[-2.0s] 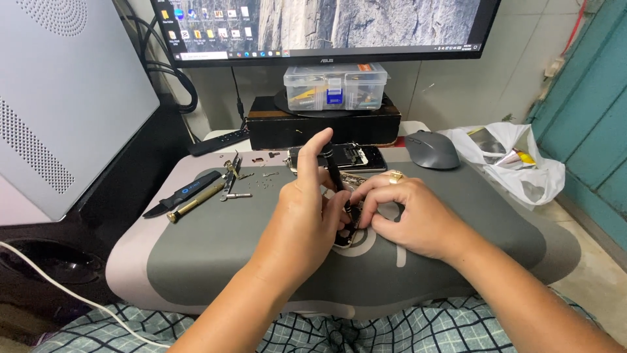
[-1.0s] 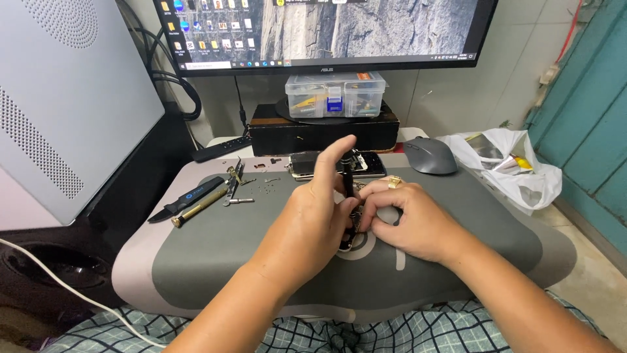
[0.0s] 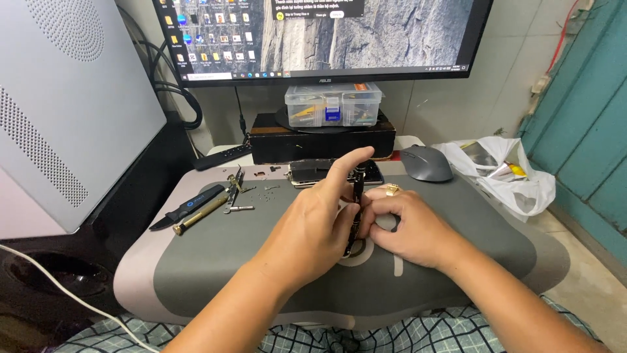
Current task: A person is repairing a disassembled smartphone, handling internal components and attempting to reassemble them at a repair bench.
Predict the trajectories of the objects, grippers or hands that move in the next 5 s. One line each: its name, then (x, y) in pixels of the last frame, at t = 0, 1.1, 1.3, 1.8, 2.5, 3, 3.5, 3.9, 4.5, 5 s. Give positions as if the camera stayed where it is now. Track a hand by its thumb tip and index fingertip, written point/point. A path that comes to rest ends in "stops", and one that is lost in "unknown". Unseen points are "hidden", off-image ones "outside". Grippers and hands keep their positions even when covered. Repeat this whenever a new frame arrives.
black precision screwdriver: (358, 192) (356, 190) (359, 190) (357, 190) (336, 183) (241, 164) (237, 166) (213, 165) (184, 166) (182, 167)
open gold phone chassis: (352, 226) (352, 226) (352, 226) (352, 226) (352, 226) (352, 226) (337, 221) stops
small black speaker module: hidden hidden hidden hidden (343, 242) (343, 242) (345, 239) (341, 238) (332, 230) (324, 224)
left hand: (346, 212)/(366, 151) (353, 214)/(363, 150) (359, 218)/(368, 149) (350, 217)/(365, 147) (342, 209)/(328, 139) (259, 177)/(222, 144) (254, 172)/(243, 160) (230, 168)/(216, 158) (200, 167)/(184, 162) (200, 168)/(182, 162)
right hand: (370, 232)/(367, 238) (369, 230)/(368, 237) (368, 229)/(369, 236) (368, 230)/(369, 237) (374, 231)/(366, 237) (357, 234)/(348, 230) (346, 258)/(342, 232) (340, 252)/(341, 242) (331, 213)/(348, 225) (332, 223)/(328, 226)

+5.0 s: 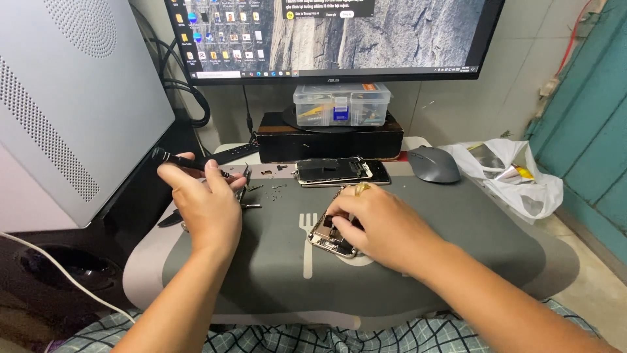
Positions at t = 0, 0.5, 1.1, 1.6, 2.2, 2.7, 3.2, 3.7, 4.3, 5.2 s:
black precision screwdriver: (190, 164) (194, 166) (197, 165) (204, 161) (212, 160) (213, 161) (223, 163) (229, 167) (253, 171) (276, 178)
open gold phone chassis: (338, 224) (338, 224) (338, 224) (338, 224) (344, 221) (342, 220) (345, 221) (340, 220) (351, 219) (343, 221)
small black speaker module: (330, 223) (338, 176) (308, 165) stops
left hand: (207, 165)/(190, 159) (210, 166)/(193, 160) (213, 166)/(197, 161) (217, 161)/(207, 156) (229, 163)/(220, 161) (231, 164)/(221, 162) (237, 164)/(233, 162) (232, 163)/(238, 161) (257, 174)/(248, 156) (282, 181)/(254, 139)
right hand: (338, 222)/(333, 225) (346, 184)/(343, 178) (325, 163)/(313, 160) (373, 209)/(363, 209) (351, 249)/(357, 241) (341, 241)/(349, 224) (343, 257)/(331, 248) (322, 231)/(353, 204) (363, 242)/(353, 205) (324, 234)/(317, 218)

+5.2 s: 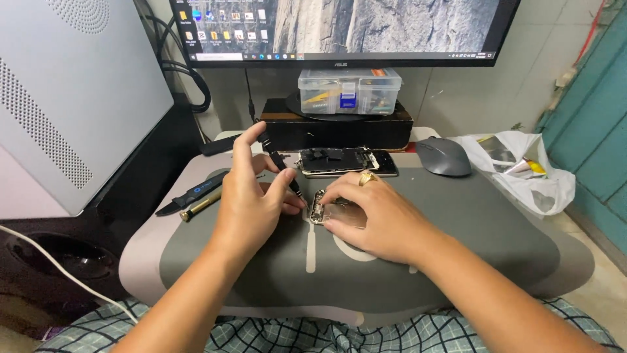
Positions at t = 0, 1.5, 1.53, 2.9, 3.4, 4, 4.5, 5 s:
black precision screwdriver: (281, 167) (306, 172) (307, 172) (306, 169) (244, 145) (238, 144) (259, 164) (280, 164)
left hand: (288, 170)/(259, 125) (305, 187)/(306, 125) (306, 187)/(307, 126) (309, 192)/(305, 123) (264, 158)/(237, 122) (259, 146)/(243, 140) (272, 172)/(257, 149) (286, 165)/(262, 146)
right hand: (330, 226)/(323, 209) (329, 227)/(329, 215) (329, 227)/(329, 215) (330, 225)/(326, 214) (330, 229)/(329, 217) (336, 217)/(333, 206) (347, 211)/(337, 197) (345, 213)/(338, 197)

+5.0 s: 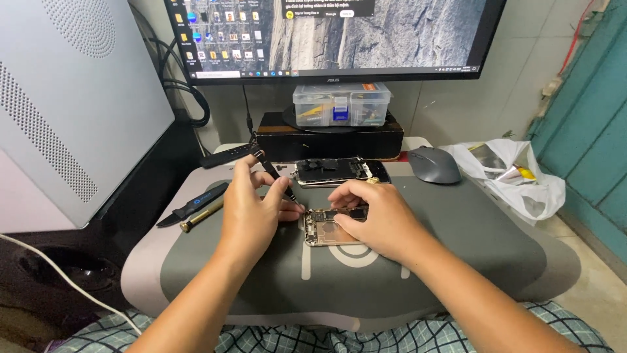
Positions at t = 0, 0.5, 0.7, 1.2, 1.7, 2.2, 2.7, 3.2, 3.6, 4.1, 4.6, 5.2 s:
black precision screwdriver: (275, 176) (275, 173) (291, 171) (290, 176) (290, 177) (291, 177) (292, 177) (290, 175) (290, 176) (290, 175) (294, 175) (327, 169)
left hand: (282, 176)/(258, 159) (283, 179)/(249, 144) (300, 177)/(268, 136) (299, 183)/(272, 147) (299, 184)/(271, 148) (301, 185)/(273, 149) (301, 185)/(273, 149) (301, 184)/(273, 148) (299, 184)/(271, 149) (299, 184)/(273, 149) (303, 184)/(273, 144) (335, 176)/(310, 134)
right hand: (340, 221)/(332, 206) (384, 199)/(375, 192) (368, 207)/(364, 199) (350, 207)/(351, 208) (345, 211)/(350, 205) (345, 211)/(352, 207) (345, 206)/(350, 205) (346, 202)/(340, 203) (355, 204)/(356, 203) (349, 172)/(355, 171) (387, 192)/(382, 194) (370, 217)/(367, 210)

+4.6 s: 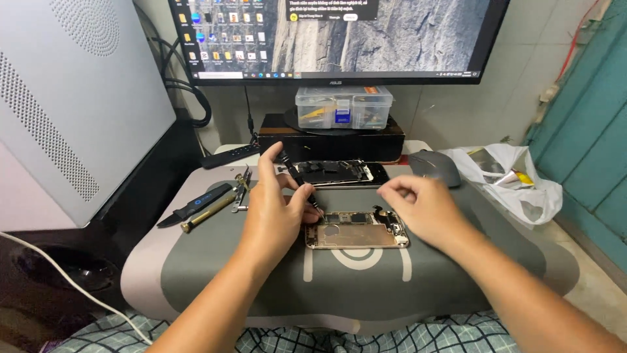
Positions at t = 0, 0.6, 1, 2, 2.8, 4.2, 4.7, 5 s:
black precision screwdriver: (297, 177) (330, 172) (336, 173) (358, 173) (357, 173) (352, 171) (279, 152) (260, 152)
left hand: (306, 186)/(277, 147) (338, 179)/(314, 137) (343, 182)/(325, 135) (354, 187)/(362, 133) (354, 182)/(361, 135) (356, 190)/(357, 134) (293, 167)/(279, 142) (274, 161)/(263, 151)
right hand: (388, 196)/(383, 198) (372, 221)/(369, 214) (373, 221)/(369, 214) (373, 220)/(371, 212) (375, 219)/(371, 213) (373, 219)/(371, 211) (370, 222)/(368, 212) (363, 224)/(367, 213)

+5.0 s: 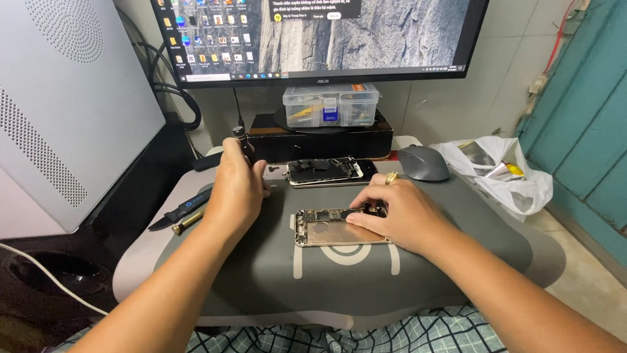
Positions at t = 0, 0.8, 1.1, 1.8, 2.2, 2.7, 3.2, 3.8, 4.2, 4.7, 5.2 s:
black precision screwdriver: (248, 152) (226, 164) (227, 163) (230, 163) (231, 162) (250, 167) (271, 182) stops
left hand: (262, 161)/(251, 151) (242, 166)/(229, 155) (242, 168)/(230, 155) (244, 167)/(232, 156) (246, 168)/(234, 156) (258, 172)/(246, 153) (275, 187)/(248, 145) (277, 190)/(254, 147) stops

